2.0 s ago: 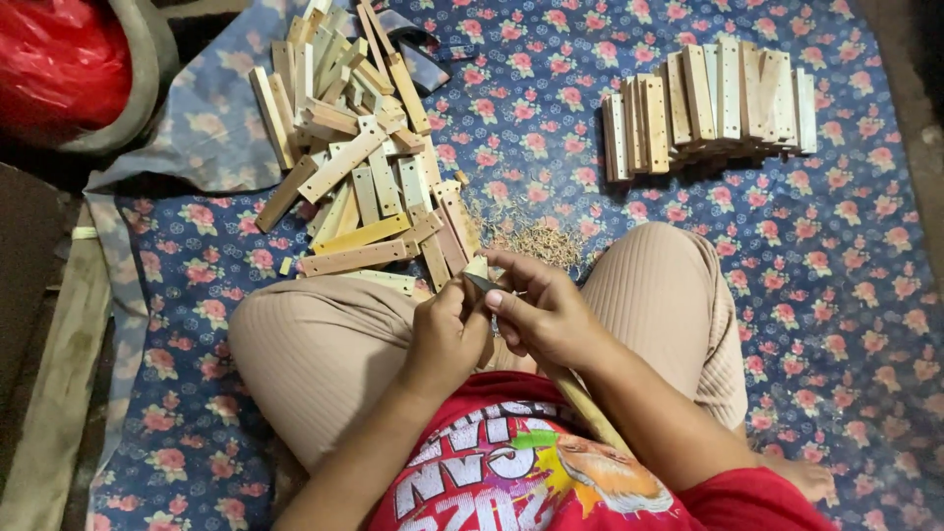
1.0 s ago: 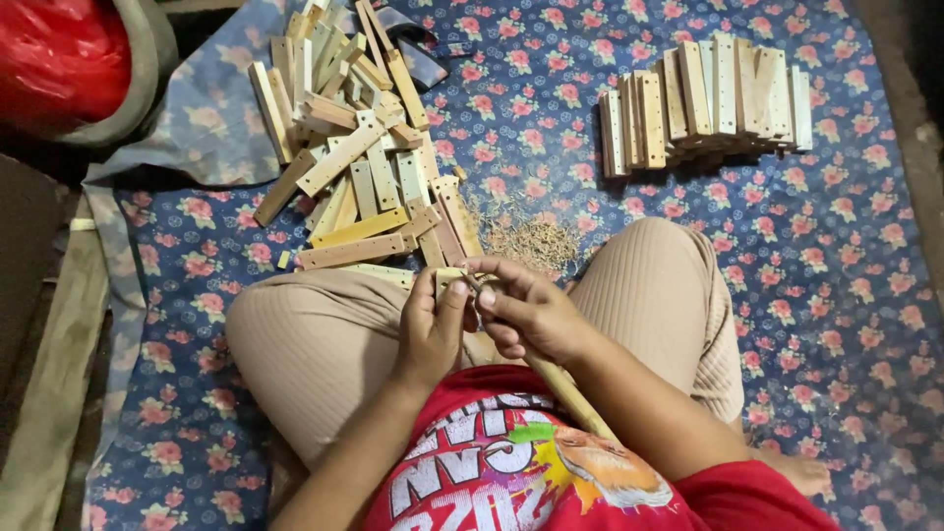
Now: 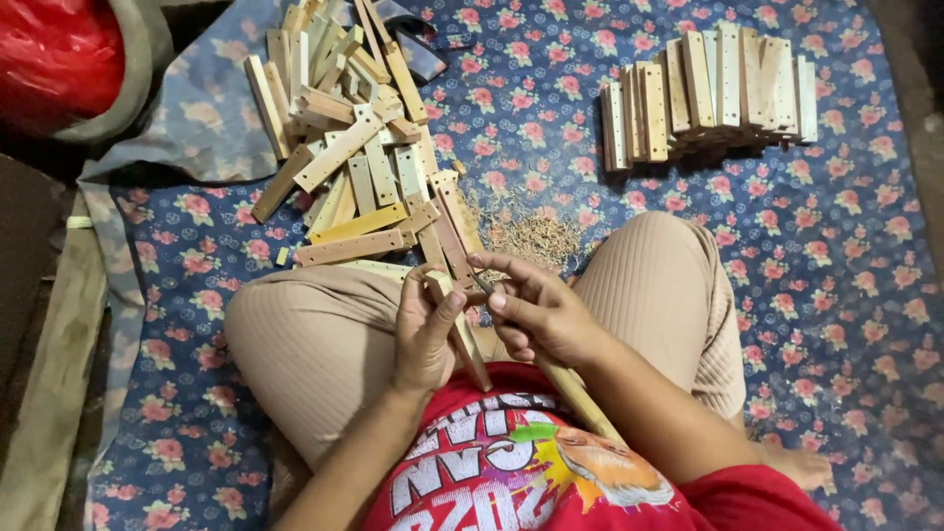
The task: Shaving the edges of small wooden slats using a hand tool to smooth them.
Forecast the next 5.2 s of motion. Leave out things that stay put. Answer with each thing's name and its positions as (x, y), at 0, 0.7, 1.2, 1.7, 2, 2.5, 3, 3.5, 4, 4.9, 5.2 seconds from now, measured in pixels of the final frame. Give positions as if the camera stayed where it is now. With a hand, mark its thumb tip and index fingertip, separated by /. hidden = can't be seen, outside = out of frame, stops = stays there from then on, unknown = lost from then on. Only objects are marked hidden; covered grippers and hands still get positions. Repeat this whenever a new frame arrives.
carving knife with long wooden handle: (562, 381) (564, 388) (567, 384) (568, 372) (564, 372) (608, 367) (651, 257) (664, 239) (632, 252) (546, 374) (552, 365)
pale cream wooden slat: (459, 330) (470, 316) (467, 316) (463, 316) (464, 316) (487, 297) (633, 108) (653, 107) stops
yellowish tan wooden slat: (406, 84) (406, 84) (406, 84) (406, 84) (406, 84) (406, 84) (406, 84) (406, 84) (421, 57) (464, 311) (468, 316)
left hand: (460, 291)/(441, 264) (476, 297)/(459, 277) (473, 296)/(463, 279) (450, 281)/(466, 275) (453, 280)/(474, 291) (477, 297)/(479, 288) (632, 110)/(616, 110) (503, 85)/(504, 79) (432, 63)/(414, 57) (459, 303)/(457, 310) (462, 297)/(460, 311)
right hand: (495, 297)/(477, 258) (488, 308)/(469, 262) (497, 294)/(476, 257) (510, 287)/(490, 250) (502, 291)/(481, 262) (560, 271)/(546, 254) (668, 147)/(667, 141) (654, 160)/(636, 150) (615, 179)/(590, 166) (476, 301)/(464, 259) (487, 286)/(470, 266)

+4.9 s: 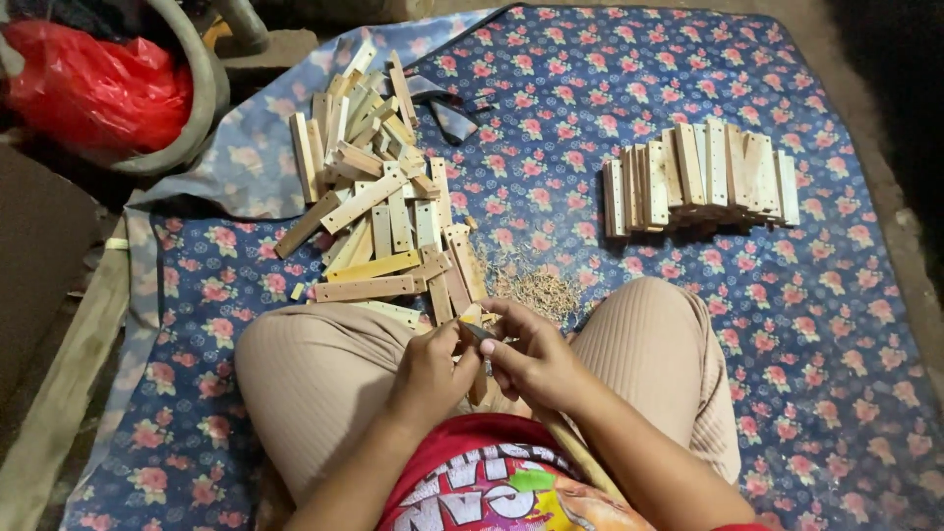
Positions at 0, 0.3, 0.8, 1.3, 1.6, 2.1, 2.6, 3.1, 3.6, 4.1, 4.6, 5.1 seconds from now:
carving knife with long wooden handle: (553, 423) (559, 415) (592, 398) (549, 422) (552, 425) (574, 405) (555, 423) (591, 397) (554, 415) (560, 406) (585, 399) (570, 418)
yellowish tan wooden slat: (475, 354) (480, 359) (486, 357) (460, 342) (461, 347) (472, 368) (472, 345) (484, 357) (465, 362) (451, 329) (483, 339) (489, 326)
left hand: (471, 346)/(468, 352) (476, 340)/(472, 353) (485, 345)/(475, 359) (465, 324)/(482, 322) (461, 323)/(469, 344) (471, 342)/(468, 326) (469, 326)/(484, 319) (487, 349)/(495, 344) (456, 316)/(482, 351) (381, 300)/(443, 321) (500, 321)/(499, 328) (491, 326)/(495, 320)
right hand: (488, 344)/(479, 303) (499, 331)/(483, 310) (539, 295)/(525, 273) (487, 342)/(469, 306) (489, 343)/(470, 310) (530, 314)/(516, 282) (495, 339)/(482, 300) (547, 295)/(534, 272) (500, 336)/(482, 306) (496, 320)/(483, 315) (525, 287)/(522, 252) (504, 322)/(496, 283)

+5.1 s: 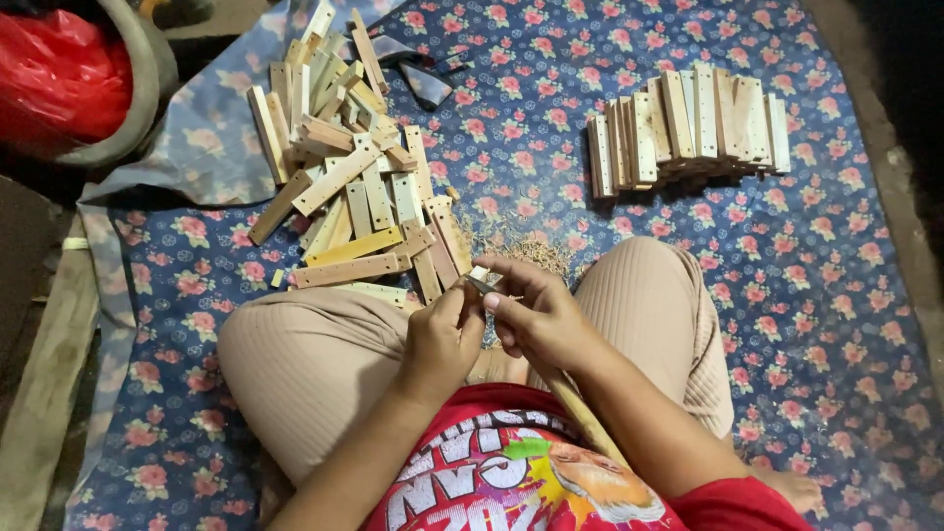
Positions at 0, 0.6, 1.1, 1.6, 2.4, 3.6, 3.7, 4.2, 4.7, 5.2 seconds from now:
carving knife with long wooden handle: (562, 391) (554, 388) (571, 383) (568, 380) (568, 376) (557, 391) (555, 387) (591, 376) (663, 276) (644, 248)
yellowish tan wooden slat: (475, 305) (460, 320) (465, 344) (467, 348) (471, 339) (461, 340) (459, 341) (485, 302) (636, 129) (657, 127)
left hand: (476, 305)/(480, 298) (467, 289)/(478, 307) (469, 308)/(481, 326) (468, 317)/(464, 299) (471, 309)/(474, 294) (441, 295)/(473, 313) (439, 296)/(469, 307) (476, 316)/(471, 317) (629, 142)/(623, 144) (518, 128)/(511, 110)
right hand: (489, 299)/(480, 260) (492, 307)/(475, 275) (509, 293)/(494, 274) (512, 295)/(497, 273) (507, 290)/(492, 270) (490, 309)/(469, 282) (487, 309)/(467, 282) (532, 281)/(516, 263) (671, 166)/(668, 156) (628, 178)/(614, 167)

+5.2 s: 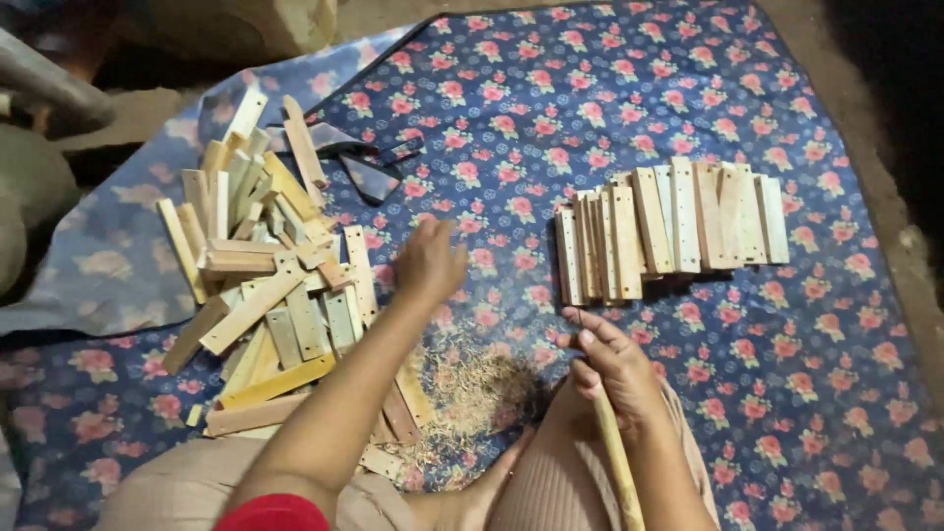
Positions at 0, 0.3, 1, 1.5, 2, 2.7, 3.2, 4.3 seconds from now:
carving knife with long wooden handle: (608, 428) (578, 447) outside outside outside outside outside outside
pinkish beige wooden slat: (361, 271) (355, 254) outside outside outside outside outside outside
left hand: (459, 250)/(451, 226) (383, 244)/(375, 239) outside/(342, 524) outside outside outside outside outside
right hand: (586, 333)/(572, 309) (540, 345)/(527, 322) outside/(344, 510) (417, 516)/(401, 478) outside outside outside/(384, 505) outside

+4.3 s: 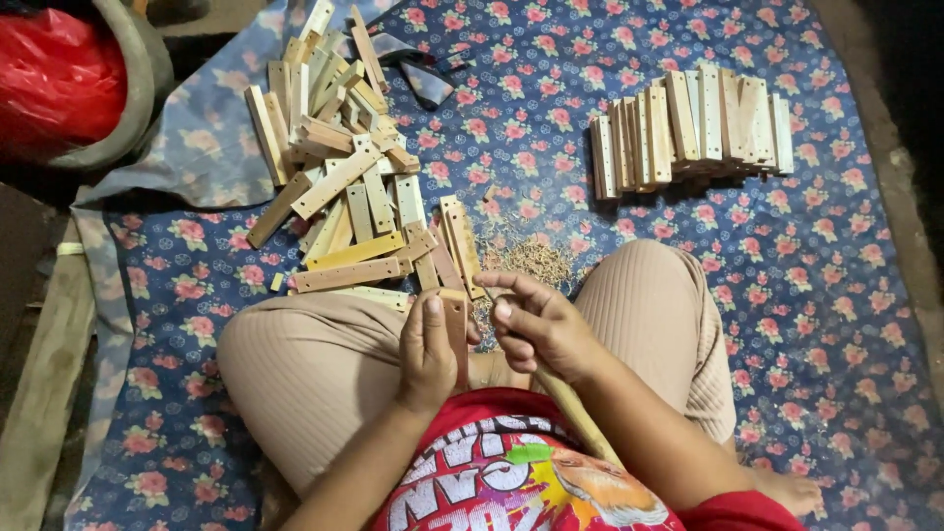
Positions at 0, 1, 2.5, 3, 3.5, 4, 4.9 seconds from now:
carving knife with long wooden handle: (558, 389) (566, 386) (557, 388) (566, 389) (560, 395) (569, 383) (582, 383)
pinkish beige wooden slat: (456, 341) (462, 315) (460, 327) (471, 334) stops
left hand: (429, 299)/(460, 287) (403, 295)/(435, 322) (467, 294)/(476, 285) (476, 298)/(475, 293) (464, 301)/(461, 282) (465, 298)/(474, 292) (474, 337)/(483, 332)
right hand: (503, 308)/(484, 279) (503, 293)/(490, 286) (494, 308)/(475, 273) (511, 299)/(494, 267) (493, 314)/(480, 274) (511, 283)/(492, 262) (533, 303)/(519, 279)

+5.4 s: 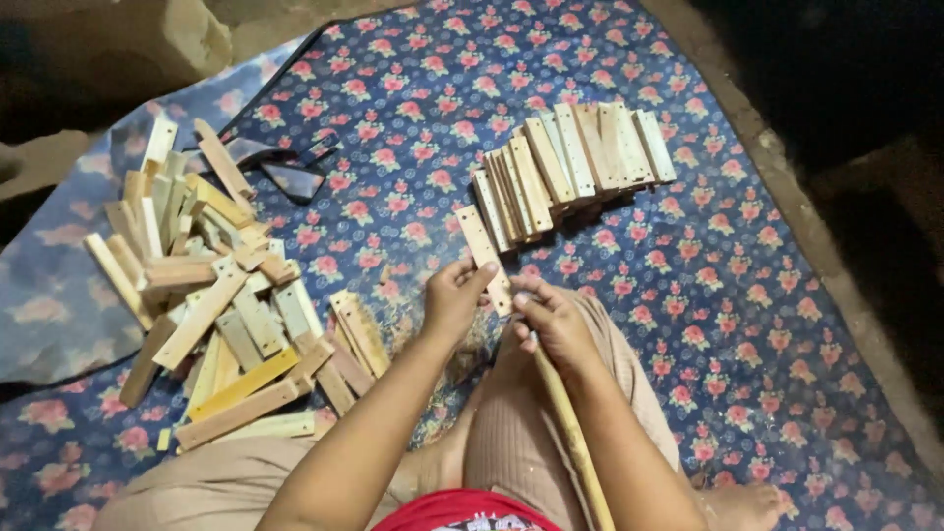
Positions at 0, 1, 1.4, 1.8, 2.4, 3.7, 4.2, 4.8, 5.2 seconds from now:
carving knife with long wooden handle: (561, 404) (549, 399) (521, 471) outside outside outside (489, 530) outside outside
pinkish beige wooden slat: (484, 260) (534, 193) stops
tan wooden slat with yellow edge: (361, 335) (346, 388) (193, 343) (316, 517) outside outside outside outside outside
left hand: (493, 266)/(484, 264) (336, 348)/(322, 339) (190, 346)/(180, 342) (329, 479)/(317, 475) (338, 501)/(330, 501) (342, 480)/(349, 480) (372, 494)/(374, 486) (338, 497)/(348, 463) (339, 504)/(355, 464)
right hand: (522, 297)/(516, 281) (493, 289)/(480, 268) (445, 367)/(433, 342) (362, 483)/(348, 428) (369, 478)/(349, 438) (370, 493)/(347, 461) (403, 439)/(383, 422) (362, 505)/(343, 448) (364, 509)/(340, 456)

